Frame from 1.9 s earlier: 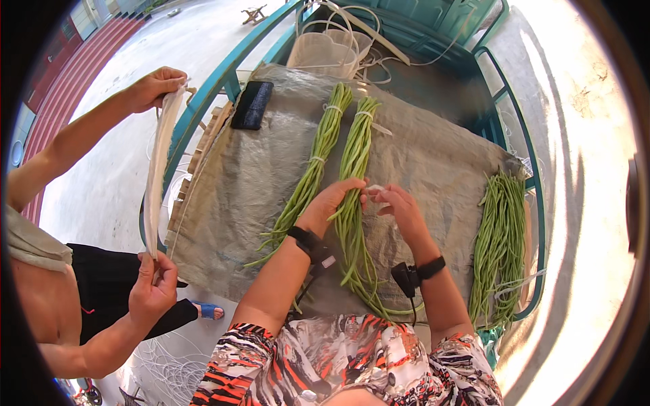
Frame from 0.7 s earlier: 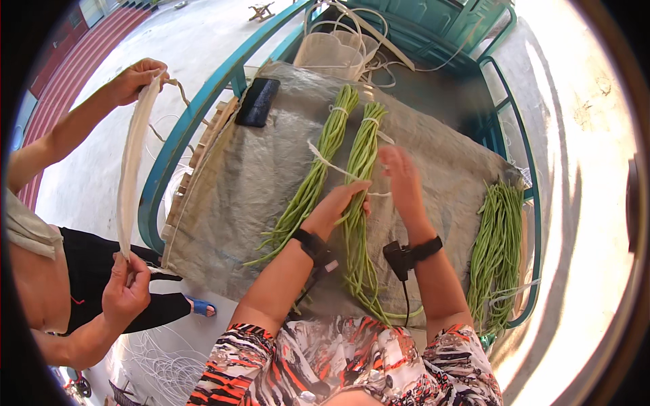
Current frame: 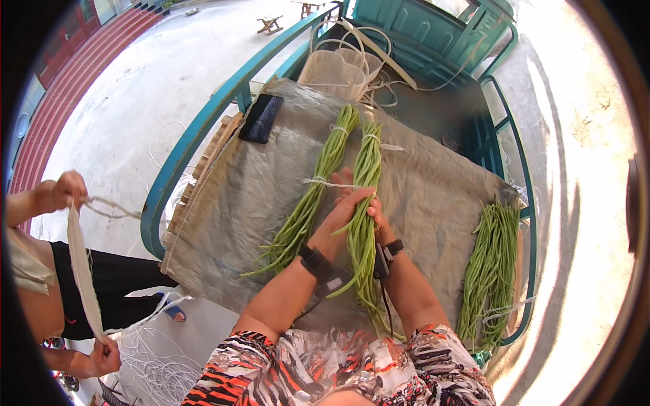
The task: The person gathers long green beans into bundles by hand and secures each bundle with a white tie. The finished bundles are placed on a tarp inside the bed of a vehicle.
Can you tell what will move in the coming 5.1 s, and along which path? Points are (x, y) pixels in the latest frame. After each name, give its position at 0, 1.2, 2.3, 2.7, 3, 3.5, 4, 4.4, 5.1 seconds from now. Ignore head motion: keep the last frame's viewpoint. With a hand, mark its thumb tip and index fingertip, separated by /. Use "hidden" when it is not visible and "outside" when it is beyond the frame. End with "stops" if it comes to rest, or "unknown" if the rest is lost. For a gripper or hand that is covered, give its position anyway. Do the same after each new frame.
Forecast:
tied bundle of long green beans: (364, 201) (354, 209) (357, 214) (358, 212) (361, 213) (359, 215) (355, 219) (355, 223) (357, 215)
white tie strip: (343, 186) (362, 202) (359, 207) (362, 211) (367, 207) (360, 214) stops
left hand: (372, 185)/(376, 195) (360, 194)/(366, 201) (365, 211)/(354, 204) (362, 213)/(362, 202) (360, 202)/(363, 205) (358, 197)/(359, 209) (362, 213)/(361, 212) (361, 214)/(356, 214) (358, 211)/(360, 208)
right hand: (363, 197)/(347, 184) (364, 198)/(361, 191) (374, 205)/(373, 217) (369, 195)/(367, 206) (378, 197)/(377, 207) (371, 221)/(370, 229) (365, 222)/(366, 229) (366, 237)/(369, 241) (365, 212)/(360, 205)

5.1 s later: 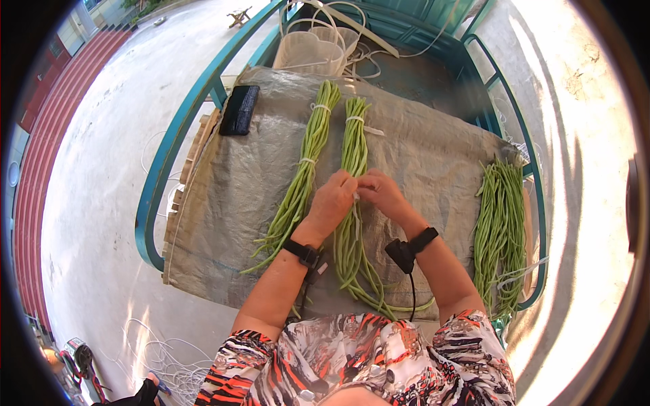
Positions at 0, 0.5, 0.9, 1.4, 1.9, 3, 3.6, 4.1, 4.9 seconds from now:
tied bundle of long green beans: (351, 193) (352, 194) (351, 195) (353, 196) (354, 195) (354, 185) (349, 186) (340, 193) (334, 185)
white tie strip: (356, 195) (354, 192) (355, 187) (355, 193) (355, 194) (349, 173) (347, 171) (341, 176) (339, 180)
left hand: (352, 188)/(353, 185) (346, 187)/(346, 183) (346, 188)/(347, 185) (343, 194)/(347, 191) (348, 201)/(346, 195) (353, 199)/(368, 206) (354, 225)/(356, 225) (347, 232)/(323, 203) (338, 260)/(342, 222)
right hand: (359, 188)/(353, 182) (359, 187)/(360, 182) (361, 180)/(360, 177) (366, 180)/(363, 173) (365, 181)/(365, 170) (349, 139)/(348, 136) (354, 142)/(357, 142) (360, 236)/(361, 223) (374, 294)/(373, 285)

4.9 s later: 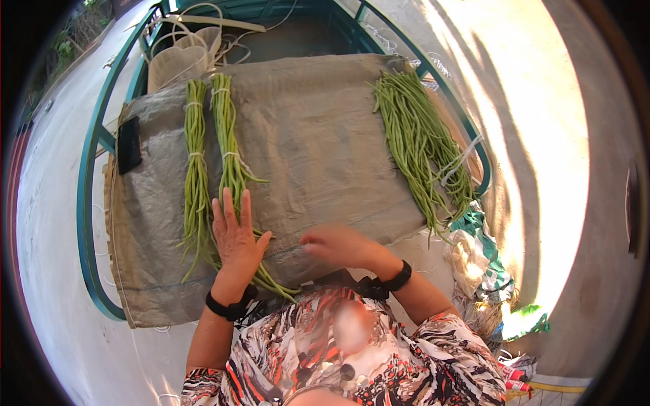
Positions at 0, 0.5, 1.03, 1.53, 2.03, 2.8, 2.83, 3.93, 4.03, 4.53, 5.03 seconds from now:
small handful of long green beans: hidden hidden hidden (378, 116) (278, 176) (288, 196) (287, 195) (277, 163) (274, 164) (275, 167) (281, 180)
left hand: (264, 232)/(246, 193) (262, 221)/(256, 193) (293, 176)/(296, 161) (268, 135)/(279, 136) (265, 141)/(275, 141) (262, 141)/(275, 139) (262, 142)/(275, 140) (264, 138)/(279, 138) (263, 137)/(278, 137) (262, 136)/(270, 142) (259, 128)/(266, 137)
right hand: (312, 245)/(309, 239) (452, 157)/(460, 152) (389, 128)/(395, 122) (373, 127)/(380, 121) (291, 194)/(290, 182) (372, 110)/(383, 107) (371, 110)/(383, 108) (272, 157)/(272, 153) (274, 155)/(274, 152) (276, 163)/(281, 162) (365, 169)/(368, 167)

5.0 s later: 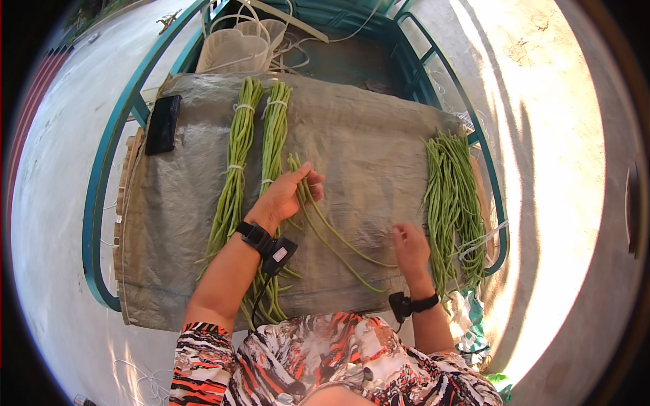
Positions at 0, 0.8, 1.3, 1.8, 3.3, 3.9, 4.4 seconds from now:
small handful of long green beans: (317, 218) (314, 223) (313, 211) (314, 219) (314, 215) (311, 227) (309, 229)
left hand: (309, 158)/(313, 169) (309, 164)/(324, 167) (311, 164)/(324, 162) (307, 163)/(314, 175) (311, 166)/(321, 166) (305, 162)/(315, 169) (308, 167)/(315, 174)
right hand: (397, 228)/(399, 226) (426, 169)/(429, 168) (327, 204)/(328, 200) (330, 210)/(331, 204) (324, 225)/(327, 215) (396, 257)/(398, 255) (436, 185)/(449, 182)

